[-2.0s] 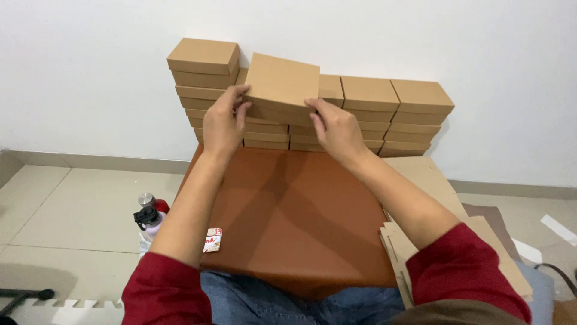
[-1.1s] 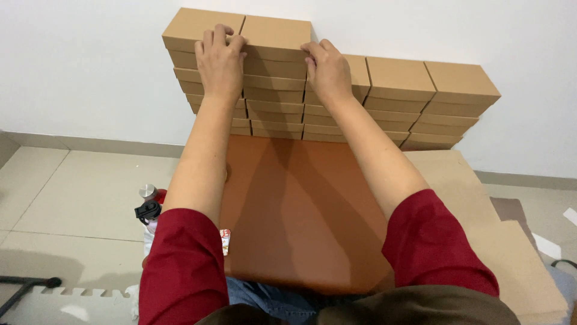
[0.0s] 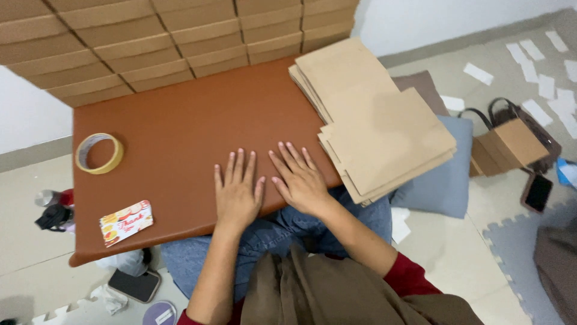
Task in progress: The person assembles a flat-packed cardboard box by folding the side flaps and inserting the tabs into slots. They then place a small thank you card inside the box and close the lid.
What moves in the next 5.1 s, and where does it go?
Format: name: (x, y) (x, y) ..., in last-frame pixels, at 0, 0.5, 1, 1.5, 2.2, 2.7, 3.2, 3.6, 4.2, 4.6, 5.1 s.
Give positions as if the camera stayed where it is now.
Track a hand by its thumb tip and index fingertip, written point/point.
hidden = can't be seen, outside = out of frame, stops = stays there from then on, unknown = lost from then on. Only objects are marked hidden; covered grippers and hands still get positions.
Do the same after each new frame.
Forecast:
die-cut cardboard box blank: (371, 113) (371, 113) (371, 113) (371, 113) (378, 115) (379, 110) (392, 99) (345, 88) (248, 148) (241, 151) (238, 148)
left hand: (263, 179)/(254, 154) (327, 174)/(332, 161) (360, 186)/(367, 168) (361, 181)/(366, 167) (364, 173)/(366, 172) (361, 168)/(358, 151) (360, 198)/(372, 187) (366, 202)/(375, 190) (222, 219)/(210, 208) (208, 223)/(207, 225) (206, 196)/(207, 182)
right hand: (274, 180)/(271, 154) (338, 180)/(335, 169) (360, 195)/(369, 177) (358, 190)/(367, 177) (370, 186)/(372, 177) (402, 173)/(396, 168) (438, 139)/(433, 147) (393, 149)/(389, 144) (244, 216)/(245, 212) (300, 202)/(290, 196) (295, 171)/(292, 156)

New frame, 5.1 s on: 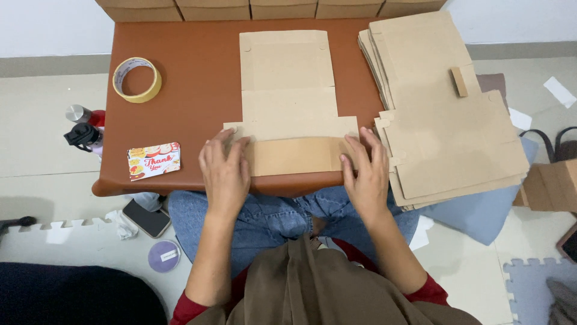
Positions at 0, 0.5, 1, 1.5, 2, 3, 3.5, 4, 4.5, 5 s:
die-cut cardboard box blank: (288, 113) (289, 113) (291, 113) (293, 114) (294, 152) (280, 126) (283, 130) (288, 139) stops
left hand: (242, 157)/(247, 142) (233, 142)/(226, 112) (262, 155)/(261, 131) (285, 180)/(277, 144) (244, 205)/(259, 192) (270, 154)/(231, 122) (243, 121)/(204, 94) (286, 143)/(269, 116) (288, 146)/(285, 120) (287, 145)/(284, 120)
right hand: (344, 155)/(347, 138) (261, 190)/(272, 149) (255, 204)/(257, 157) (305, 192)/(319, 143) (355, 199)/(334, 187) (307, 167)/(315, 144) (309, 171)/(316, 150) (322, 166)/(342, 142) (303, 134)/(312, 116) (310, 166)/(318, 139)

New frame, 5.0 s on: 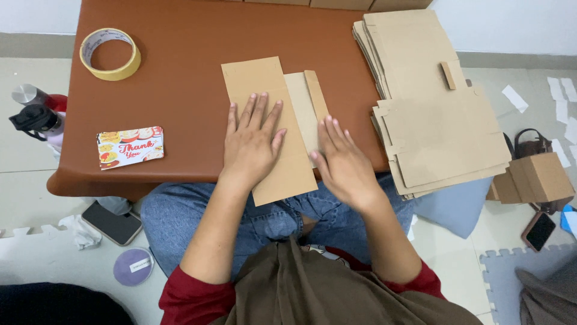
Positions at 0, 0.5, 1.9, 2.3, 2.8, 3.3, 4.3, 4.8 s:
die-cut cardboard box blank: (284, 126) (286, 116) (270, 117) (267, 126) (269, 123) (283, 81) (316, 81) (299, 93)
left hand: (286, 130)/(281, 104) (318, 199)/(320, 160) (269, 144)/(270, 116) (269, 144)/(269, 118) (256, 130)/(246, 94) (227, 128)/(220, 102) (269, 132)/(271, 122) (258, 172)/(269, 167)
right hand: (313, 153)/(319, 125) (337, 157)/(333, 142) (308, 168)/(305, 141) (279, 86)/(278, 69) (295, 169)/(287, 115) (327, 50)/(344, 62) (365, 143)/(364, 131) (365, 168)/(358, 162)

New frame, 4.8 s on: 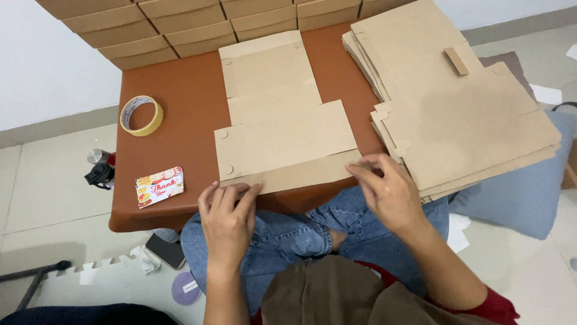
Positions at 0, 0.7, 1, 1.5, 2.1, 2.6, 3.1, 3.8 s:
die-cut cardboard box blank: (278, 117) (275, 120) (275, 124) (272, 123) (269, 124) (263, 124) (267, 124) (270, 124)
left hand: (252, 194)/(260, 188) (303, 205)/(279, 161) (302, 194)/(303, 175) (302, 171)/(298, 156) (309, 170)/(300, 152) (298, 172)/(289, 160) (245, 194)/(191, 174) (261, 196)/(260, 178)
right hand: (360, 176)/(351, 171) (306, 218)/(300, 196) (312, 200)/(306, 175) (319, 180)/(342, 140) (317, 156)/(299, 130) (304, 178)/(297, 155) stops

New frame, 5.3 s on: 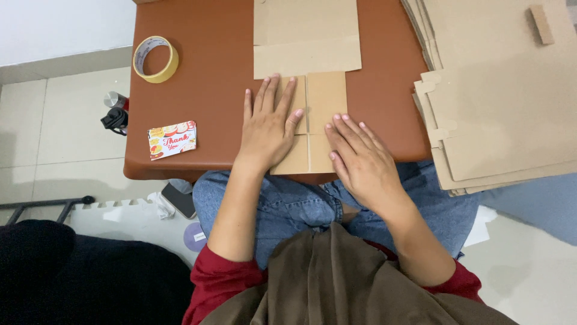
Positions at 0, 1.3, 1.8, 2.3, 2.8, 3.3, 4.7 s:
die-cut cardboard box blank: (307, 81) (306, 94) (310, 96) (311, 91) (315, 93) (316, 97) (290, 97)
left hand: (301, 111)/(295, 81) (273, 73)/(272, 60) (273, 77)/(268, 44) (288, 49)/(279, 36) (271, 27)/(263, 8) (267, 27)/(264, 6) (187, 113)/(175, 93)
right hand: (331, 154)/(326, 129) (336, 65)/(332, 69) (341, 68)/(335, 30) (321, 39)/(318, 28) (332, 1)/outside (319, 6)/outside (408, 40)/(406, 19)

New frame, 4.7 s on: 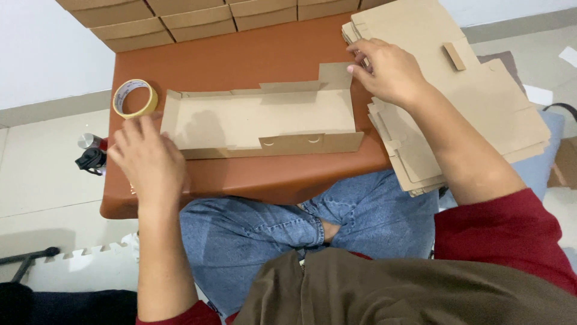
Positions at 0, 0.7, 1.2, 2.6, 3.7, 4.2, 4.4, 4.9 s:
die-cut cardboard box blank: (261, 119) (259, 118) (252, 117) (252, 112) (294, 113) (281, 111) stops
left hand: (166, 141)/(154, 122) (307, 158)/(311, 156) (313, 154)/(315, 159) (312, 154)/(312, 154) (254, 174)/(270, 160) (285, 186)/(284, 186) (263, 184)/(262, 189) (277, 174)/(277, 174)
right hand: (353, 68)/(350, 53) (356, 148)/(358, 144) (326, 146)/(328, 145) (314, 144)/(318, 148) (353, 145)/(337, 150) (320, 155)/(321, 157) (327, 156)/(325, 159) (296, 176)/(302, 182)

